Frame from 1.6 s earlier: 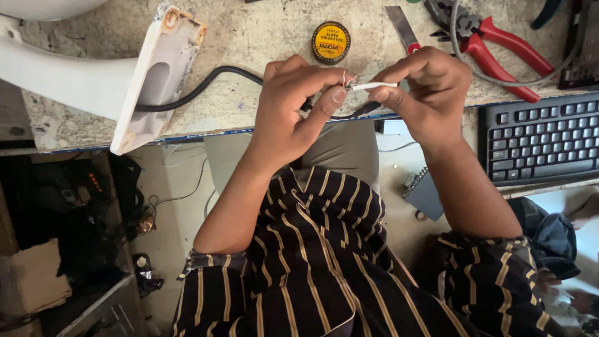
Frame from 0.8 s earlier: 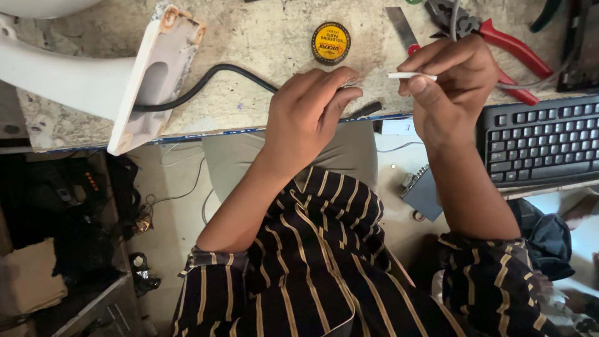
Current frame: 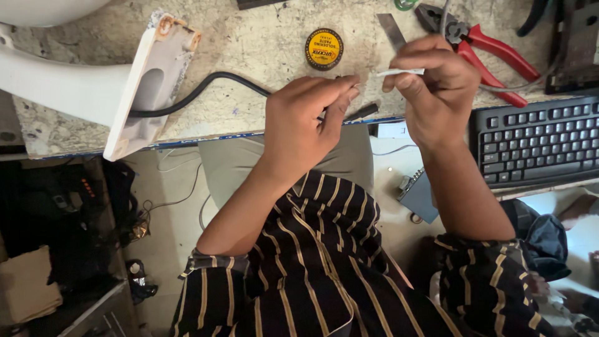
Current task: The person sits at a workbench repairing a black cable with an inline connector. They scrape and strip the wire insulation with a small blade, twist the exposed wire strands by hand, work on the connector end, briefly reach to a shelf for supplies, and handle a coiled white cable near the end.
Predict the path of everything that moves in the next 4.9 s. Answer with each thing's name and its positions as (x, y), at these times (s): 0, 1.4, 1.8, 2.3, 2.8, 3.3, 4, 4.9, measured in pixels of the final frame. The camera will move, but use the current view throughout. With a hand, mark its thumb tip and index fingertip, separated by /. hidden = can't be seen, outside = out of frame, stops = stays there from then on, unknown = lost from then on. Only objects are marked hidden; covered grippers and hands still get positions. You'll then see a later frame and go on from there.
short white sleeve tube: (401, 72) (374, 99) (372, 98) (370, 96) (368, 94) (399, 74) (392, 81) (391, 85)
left hand: (350, 94)/(355, 79) (354, 116)/(348, 118) (355, 114)/(351, 110) (357, 118)/(355, 111) (355, 107)/(353, 100) stops
right hand: (401, 75)/(402, 62) (362, 116)/(364, 88) (360, 112)/(368, 102) (363, 109)/(370, 103) (374, 100)/(373, 81) (408, 74)/(413, 60) (402, 77)/(402, 66) (402, 84)/(409, 69)

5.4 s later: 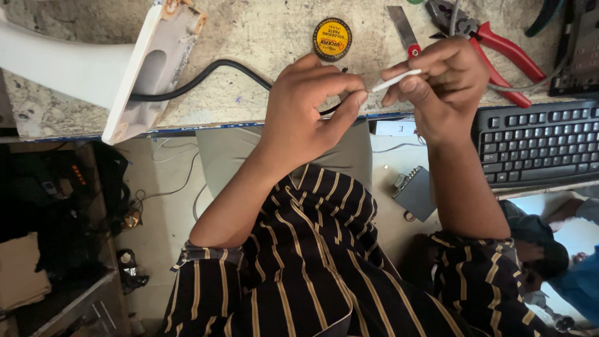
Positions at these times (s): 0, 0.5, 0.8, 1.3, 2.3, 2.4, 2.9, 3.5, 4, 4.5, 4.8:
short white sleeve tube: (396, 80) (392, 81) (391, 81) (381, 86) (373, 92) (373, 92) (372, 90) (381, 88) (368, 95) (371, 95) (374, 94)
left hand: (363, 98)/(359, 95) (367, 98)/(361, 94) (364, 100)/(359, 95) (366, 105)/(361, 89) (348, 109)/(346, 95) (350, 109)/(347, 97) (355, 106)/(352, 91) (355, 108)/(359, 78) (342, 114)/(343, 105) (338, 110)/(339, 110) (340, 109)/(339, 110)
right hand: (407, 79)/(420, 63) (401, 81)/(407, 65) (404, 81)/(407, 72) (395, 85)/(402, 76) (391, 81)/(395, 82) (389, 81)/(394, 80) (387, 84)/(391, 84) (380, 89)/(384, 80) (373, 92)/(375, 86) (369, 95)/(374, 88) (367, 95)/(371, 89)

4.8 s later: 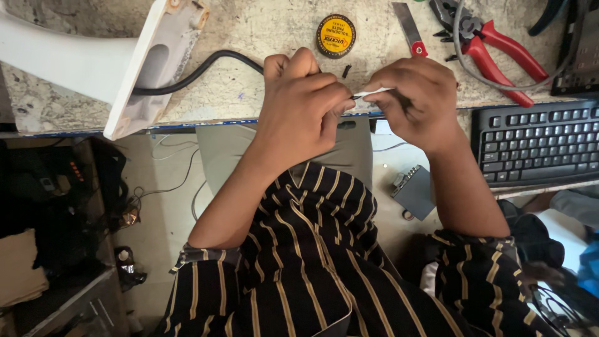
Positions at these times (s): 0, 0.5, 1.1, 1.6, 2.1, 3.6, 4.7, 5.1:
short white sleeve tube: (375, 92) (382, 86) (369, 95) (372, 95) (367, 99) (362, 97) (372, 89) (371, 90)
left hand: (341, 106)/(341, 107) (347, 105)/(346, 96) (342, 111)/(331, 111) (346, 108)/(337, 105) (348, 113)/(334, 109) (345, 107)/(339, 110) (343, 106)/(341, 96) (342, 107)/(334, 102)

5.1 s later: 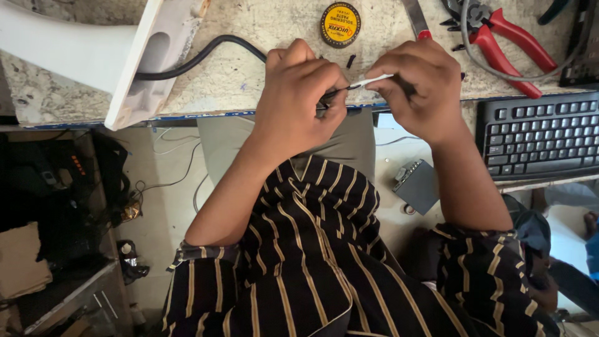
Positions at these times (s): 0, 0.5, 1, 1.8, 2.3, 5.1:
black cable with inline connector: (247, 45) (246, 43) (245, 41) (255, 27) (229, 40) (229, 40)
short white sleeve tube: (373, 80) (388, 66) (426, 33) (405, 30) (394, 28) (394, 28)
left hand: (343, 97)/(336, 92) (340, 96)/(333, 93) (337, 72)/(340, 55) (395, 35)/(388, 18) (328, 15)/(333, 15) (202, 43)/(262, 9)
right hand: (370, 82)/(376, 77) (383, 69)/(389, 65) (426, 42)/(428, 35) (412, 44)/(412, 39) (555, 0)/outside (307, 30)/(309, 23)

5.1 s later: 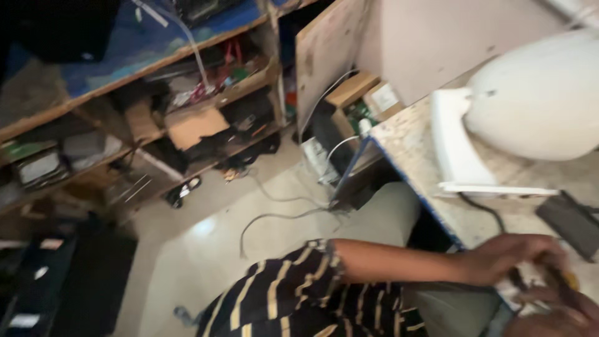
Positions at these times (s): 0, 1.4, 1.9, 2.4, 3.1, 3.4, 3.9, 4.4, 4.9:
small knife with red and white handle: hidden hidden hidden (514, 273) (577, 301) (552, 295) (593, 324) outside outside
coiled grey-white cable: hidden hidden hidden (509, 96) (511, 176) (496, 171) (480, 154) (464, 166) (437, 160)
right hand: (558, 280)/(545, 274) (359, 138)/(354, 134) (377, 120)/(371, 123) (489, 248)/(506, 239) (531, 265)/(537, 263) (508, 268)/(514, 261) (562, 277)/(574, 279) (593, 327)/outside outside

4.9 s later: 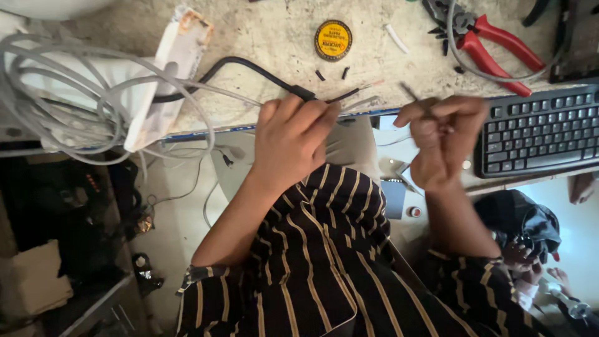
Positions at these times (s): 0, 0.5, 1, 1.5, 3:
small knife with red and white handle: (418, 101) (391, 111) (368, 120) (364, 123) (361, 120)
coiled grey-white cable: (84, 101) (124, 107) (136, 108) (136, 111) (127, 114)
left hand: (322, 132)/(338, 107) (349, 121)/(360, 107) (356, 123)/(360, 114) (355, 128)/(357, 117) (351, 130)/(355, 116)
right hand: (423, 122)/(438, 107) (379, 132)/(386, 133) (376, 135)/(377, 117) (376, 138)/(372, 122) (369, 135)/(368, 117)

